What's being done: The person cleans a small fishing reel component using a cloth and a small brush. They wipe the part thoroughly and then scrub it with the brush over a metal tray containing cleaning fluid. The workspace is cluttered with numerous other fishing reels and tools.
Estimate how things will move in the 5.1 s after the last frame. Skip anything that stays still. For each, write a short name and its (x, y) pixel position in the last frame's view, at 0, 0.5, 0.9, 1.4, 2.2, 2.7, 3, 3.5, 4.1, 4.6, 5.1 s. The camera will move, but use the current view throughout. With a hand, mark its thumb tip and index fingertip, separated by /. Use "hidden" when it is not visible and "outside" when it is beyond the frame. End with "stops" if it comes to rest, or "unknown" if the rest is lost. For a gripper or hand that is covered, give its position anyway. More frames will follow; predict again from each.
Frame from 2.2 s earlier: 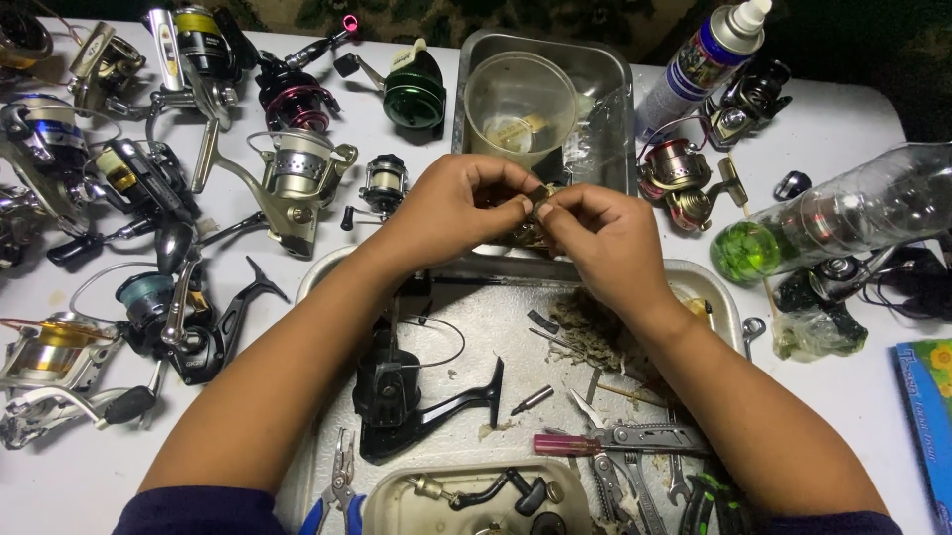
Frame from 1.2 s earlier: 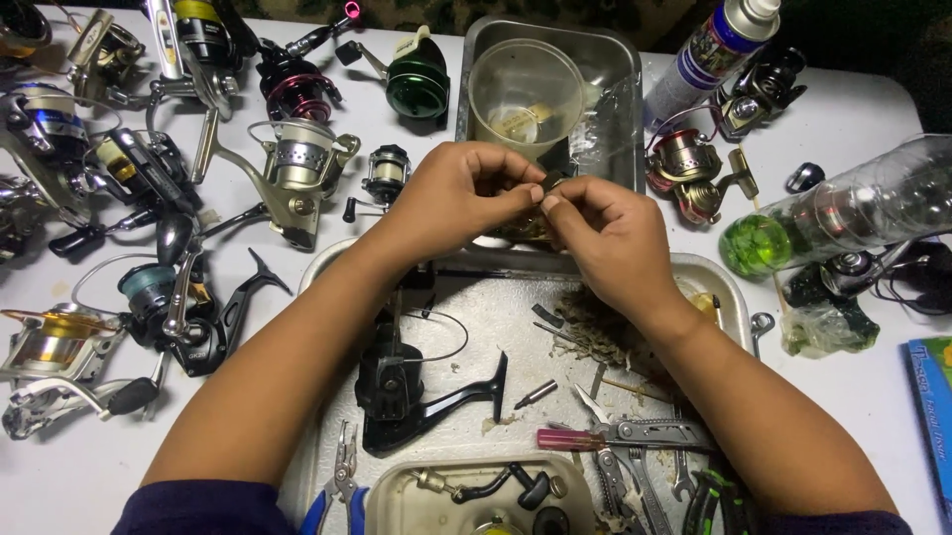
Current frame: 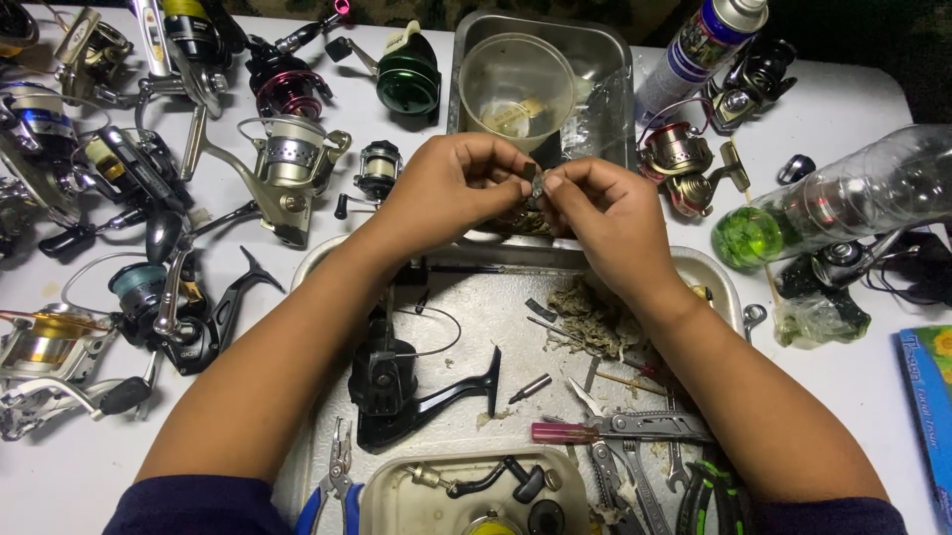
left hand: (525, 190)/(532, 173) (526, 179)/(533, 180) (527, 184)/(537, 169) (523, 182)/(533, 166) (523, 185)/(536, 173) (521, 188)/(526, 186) (523, 196)/(526, 196) (525, 198)/(529, 191) (527, 192)/(534, 184) (531, 189)/(535, 180) (530, 176)/(537, 168)

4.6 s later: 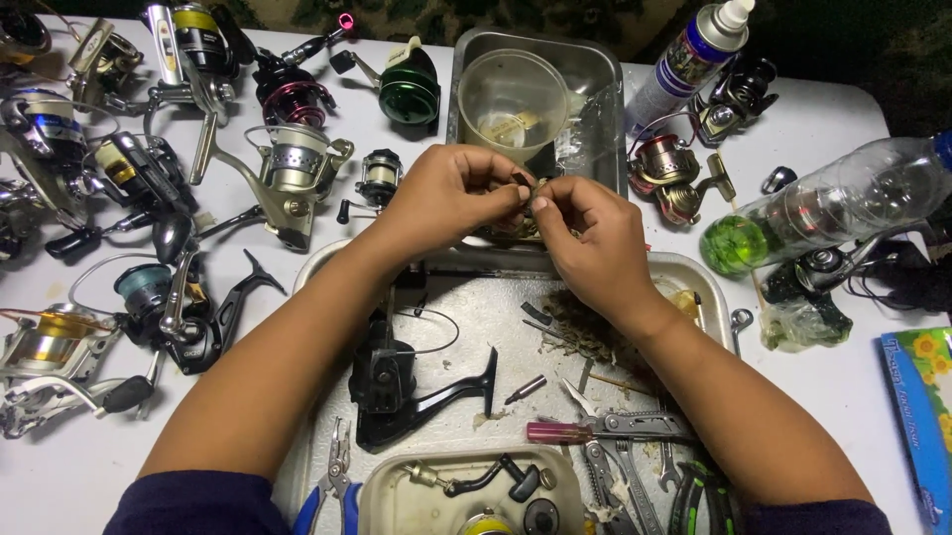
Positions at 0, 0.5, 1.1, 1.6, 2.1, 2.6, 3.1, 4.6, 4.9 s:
left hand: (527, 195)/(531, 187) (527, 183)/(533, 176) (523, 179)/(533, 165) (522, 187)/(531, 174) (526, 198)/(534, 188) (525, 197)/(533, 187) (526, 189)/(532, 185) (526, 196)/(538, 182) (524, 186)/(535, 176)

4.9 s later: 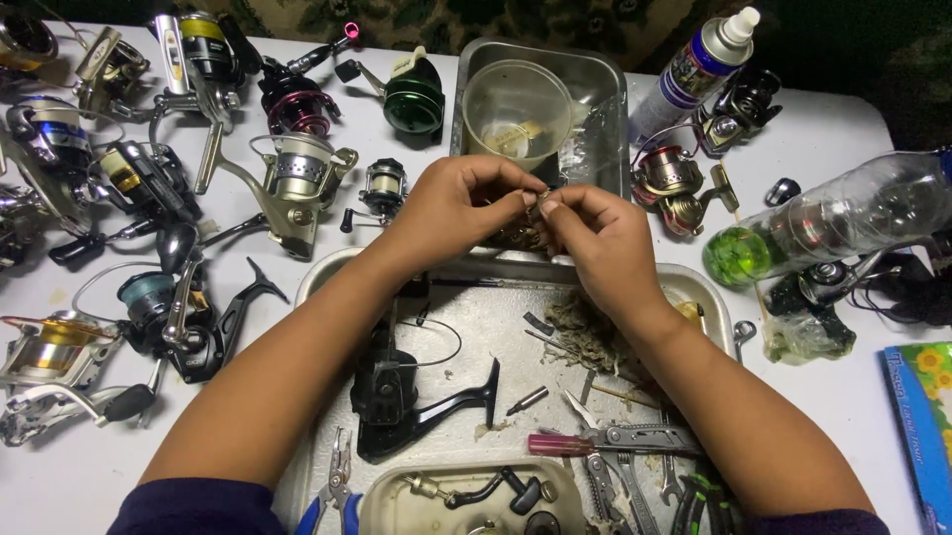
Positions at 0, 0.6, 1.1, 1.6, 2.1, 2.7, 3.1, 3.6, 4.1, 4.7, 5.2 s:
left hand: (528, 198)/(538, 188) (533, 215)/(542, 203) (530, 203)/(545, 188) (520, 191)/(528, 172) (519, 197)/(532, 179) (518, 195)/(533, 171) (522, 199)/(533, 178) (521, 201)/(536, 185) (527, 210)/(537, 199) (525, 214)/(538, 208) (523, 211)/(539, 207)

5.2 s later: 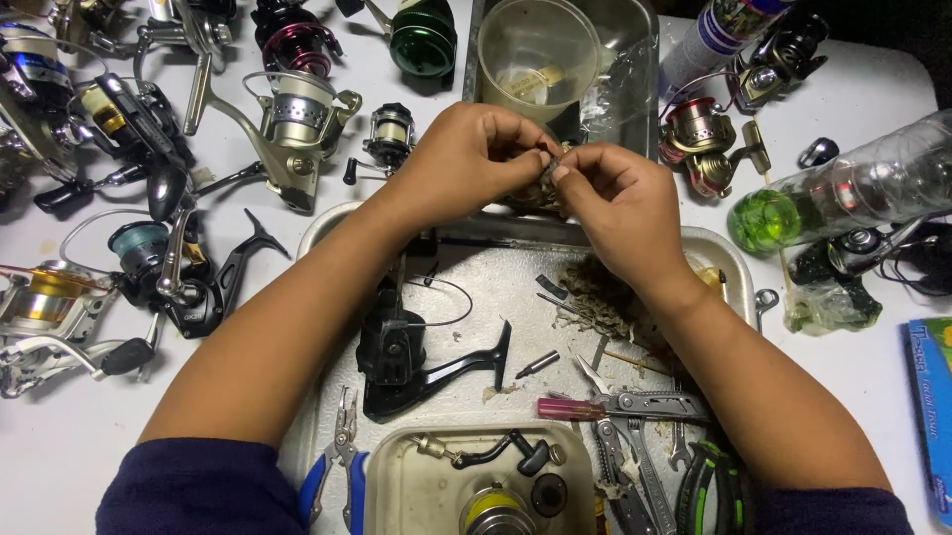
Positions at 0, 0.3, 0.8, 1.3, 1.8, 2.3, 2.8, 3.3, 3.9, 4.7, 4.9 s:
small metal pinion gear: (553, 166) (553, 169) (556, 167) (569, 154) stops
small dark scrap of abrasive cloth: (546, 152) (547, 156) (549, 157) (546, 127) (556, 137) (553, 141) (562, 146) (560, 149) (559, 151) (565, 150) (566, 146)
left hand: (545, 161)/(562, 157) (546, 169)/(558, 161) (551, 173)/(563, 159) (544, 136)/(553, 133) (557, 147)/(556, 138) (560, 157)/(554, 152) (558, 157)/(559, 148) (556, 159)/(557, 155) (549, 158)/(550, 163) (551, 164)/(558, 161) (552, 161)/(560, 160)
right hand: (560, 169)/(553, 173) (559, 169)/(553, 171) (556, 172)/(554, 168) (575, 157)/(569, 165) (574, 158)/(566, 165) (558, 162)/(556, 160) (563, 160)/(561, 163) (560, 169)/(562, 143) (561, 167)/(562, 153) (558, 168)/(571, 149) (565, 158)/(573, 146)

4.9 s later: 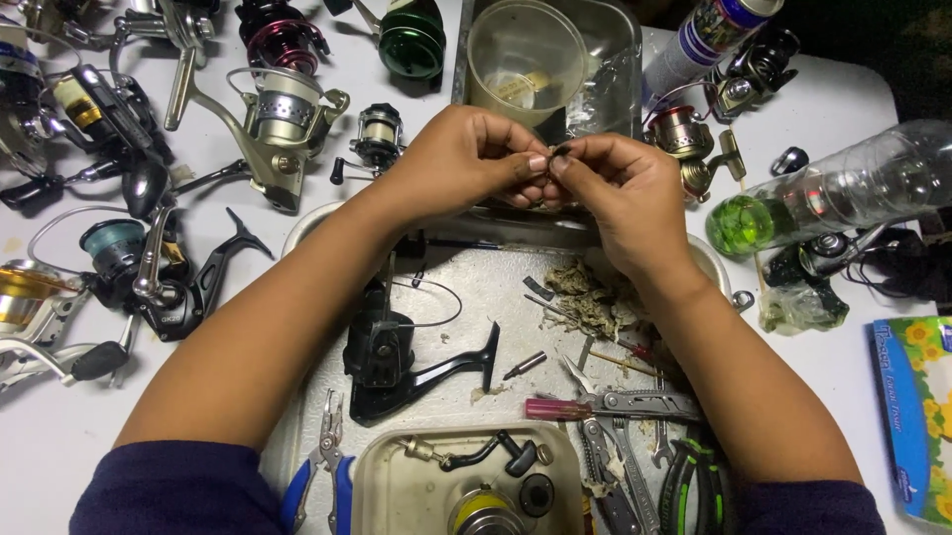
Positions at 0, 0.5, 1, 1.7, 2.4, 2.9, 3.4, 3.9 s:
left hand: (542, 164)/(550, 164) (542, 164)/(549, 165) (539, 157)/(545, 161) (547, 170)/(554, 159) (550, 150)/(552, 148) (540, 147)/(548, 135) (539, 154)/(548, 140) (535, 160)/(554, 142)
right hand: (554, 162)/(562, 150) (544, 168)/(557, 150) (550, 162)/(553, 145) (555, 165)/(557, 140) (556, 157)/(568, 129) (544, 162)/(551, 150) stops

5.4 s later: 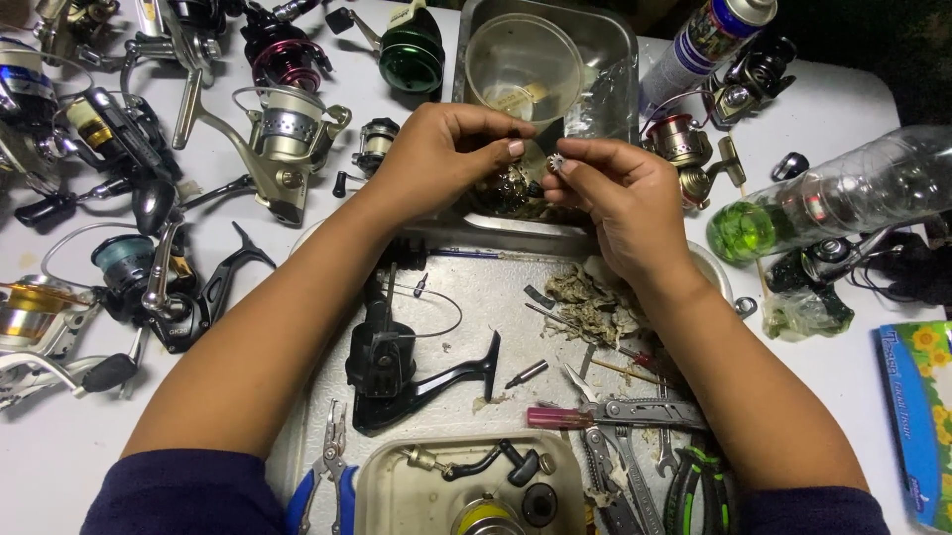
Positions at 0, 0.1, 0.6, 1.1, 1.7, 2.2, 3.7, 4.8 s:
small dark scrap of abrasive cloth: (515, 134) (515, 128) (514, 130) (512, 139) (523, 152) (525, 148) (531, 155) (549, 152)
left hand: (524, 150)/(536, 129) (522, 150)/(529, 130) (521, 144)/(523, 134) (517, 150)/(521, 100) (525, 165)/(533, 117) (524, 158)/(532, 131) (535, 164)/(539, 128) (543, 163)/(547, 147)
right hand: (564, 167)/(560, 147) (562, 167)/(562, 139) (558, 168)/(556, 155) (551, 174)/(559, 142) (558, 167)/(559, 140) (557, 167)/(558, 151) (553, 171)/(554, 148) (544, 173)/(540, 183)

